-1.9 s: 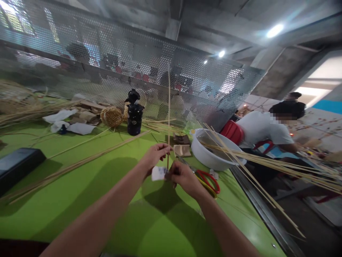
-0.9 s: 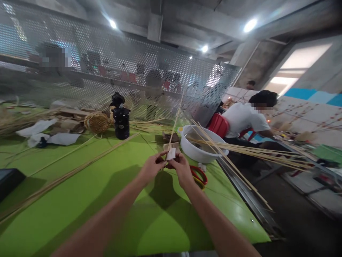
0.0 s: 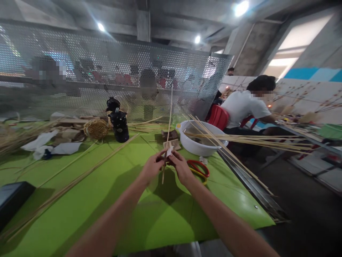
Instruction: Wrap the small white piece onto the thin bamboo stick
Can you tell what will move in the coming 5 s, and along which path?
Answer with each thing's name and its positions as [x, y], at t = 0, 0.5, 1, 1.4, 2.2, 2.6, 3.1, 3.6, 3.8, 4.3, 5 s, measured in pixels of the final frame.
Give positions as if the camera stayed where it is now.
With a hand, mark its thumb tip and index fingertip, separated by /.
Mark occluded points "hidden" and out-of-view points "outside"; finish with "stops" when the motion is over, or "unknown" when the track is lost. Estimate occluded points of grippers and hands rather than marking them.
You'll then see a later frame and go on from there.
thin bamboo stick: [169, 130] [172, 127] [172, 128] [177, 143] [179, 138] [175, 137] [181, 140] [181, 141] [179, 137] [176, 137] [181, 144]
small white piece: [169, 151] [172, 153] [173, 152] [170, 156] [169, 153] [168, 155] [176, 151] [176, 151] [171, 153] [169, 154] [178, 150]
left hand: [168, 160]/[169, 149] [166, 161]/[168, 149] [164, 166]/[169, 149] [165, 166]/[171, 159] [167, 162]/[161, 149] [169, 162]/[169, 168] [174, 165]/[172, 171] [174, 164]/[172, 171] [170, 162]/[168, 168] [170, 162]/[168, 168] [174, 166]/[173, 173]
right hand: [169, 154]/[168, 155] [170, 156]/[167, 154] [171, 156]/[167, 155] [169, 154]/[167, 156] [168, 154]/[166, 155] [169, 155]/[169, 160] [175, 150]/[176, 155] [175, 150]/[177, 155] [172, 153]/[172, 158] [170, 153]/[170, 159] [176, 149]/[177, 154]

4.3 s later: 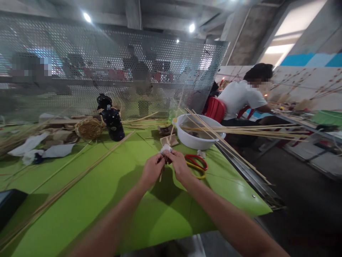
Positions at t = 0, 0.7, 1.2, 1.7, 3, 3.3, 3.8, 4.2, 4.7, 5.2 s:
thin bamboo stick: [172, 133] [178, 139] [175, 136] [171, 138] [171, 146] [169, 150] [165, 154] [165, 156] [166, 151] [166, 153]
small white piece: [166, 150] [175, 146] [169, 146] [167, 149] [173, 145] [173, 144] [169, 148] [169, 148] [165, 151] [167, 150]
right hand: [167, 150]/[167, 155] [172, 145]/[174, 150] [169, 148]/[169, 152] [168, 148]/[169, 155] [170, 147]/[171, 150] [170, 147]/[171, 150] [166, 152]/[168, 157] [166, 152]/[169, 158] [165, 153]/[168, 159] [166, 150]/[169, 157]

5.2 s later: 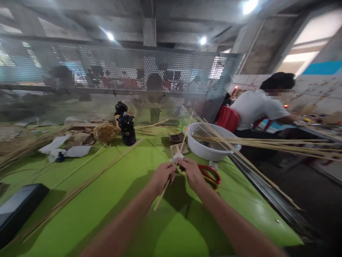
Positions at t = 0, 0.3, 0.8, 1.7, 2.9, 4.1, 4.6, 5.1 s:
thin bamboo stick: [177, 161] [176, 162] [176, 165] [170, 181] [159, 165] [148, 149] [154, 141] [138, 136]
small white piece: [178, 158] [178, 158] [178, 157] [182, 155] [172, 163] [161, 180] [165, 174] [162, 178]
left hand: [179, 166]/[178, 173] [178, 166]/[176, 173] [179, 165]/[177, 171] [181, 168]/[180, 174] [159, 149]/[161, 153] [144, 143]/[145, 148] [160, 148]/[161, 154] [148, 144]/[150, 150]
right hand: [178, 158]/[180, 165] [177, 159]/[179, 165] [178, 159]/[178, 164] [181, 156]/[182, 161] [173, 163]/[174, 171] [161, 178]/[164, 187] [165, 172]/[168, 181] [162, 176]/[166, 185]

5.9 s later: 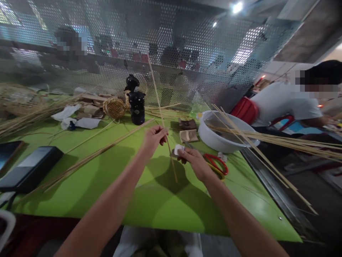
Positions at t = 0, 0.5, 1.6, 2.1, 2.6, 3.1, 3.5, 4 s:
thin bamboo stick: [162, 120] [173, 126] [165, 119] [159, 117] [147, 109] [153, 115] [177, 118] [167, 121]
small white piece: [178, 150] [176, 152] [171, 155] [170, 161] [170, 168] [180, 152] [178, 152] [173, 157]
left hand: [170, 129]/[167, 135] [179, 137]/[176, 144] [171, 131]/[169, 138] [164, 126]/[162, 132] [154, 120]/[154, 127] [160, 121]/[158, 128] [182, 136]/[176, 143] [172, 130]/[169, 137]
right hand: [179, 150]/[178, 158] [176, 152]/[177, 160] [171, 158]/[171, 163] [169, 162]/[170, 170] [172, 171]/[181, 175] [180, 153]/[180, 160] [177, 151]/[175, 158] [172, 154]/[172, 163]

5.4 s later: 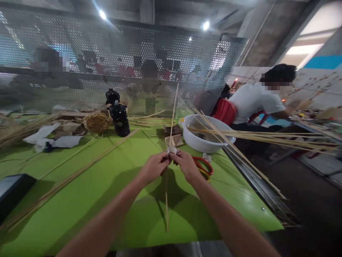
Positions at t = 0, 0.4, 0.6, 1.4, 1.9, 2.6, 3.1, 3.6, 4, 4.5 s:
small white piece: [172, 151] [172, 150] [172, 151] [179, 146] [169, 152] [170, 151] [173, 151] [177, 147] stops
right hand: [170, 152]/[171, 158] [170, 153]/[169, 157] [169, 153]/[170, 156] [176, 149]/[176, 151] [169, 153]/[171, 161] [170, 153]/[169, 156] [172, 152]/[173, 156] [175, 149]/[177, 155] [175, 149]/[176, 154] [177, 149]/[177, 152]

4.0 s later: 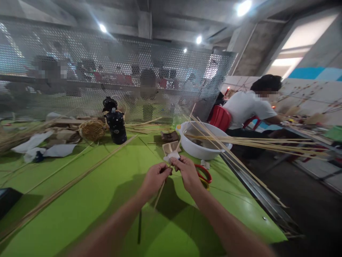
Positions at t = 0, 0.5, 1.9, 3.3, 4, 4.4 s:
left hand: [173, 170]/[169, 176] [173, 170]/[169, 177] [170, 167]/[168, 172] [171, 164]/[169, 171] [168, 164]/[166, 170] [168, 164]/[166, 171]

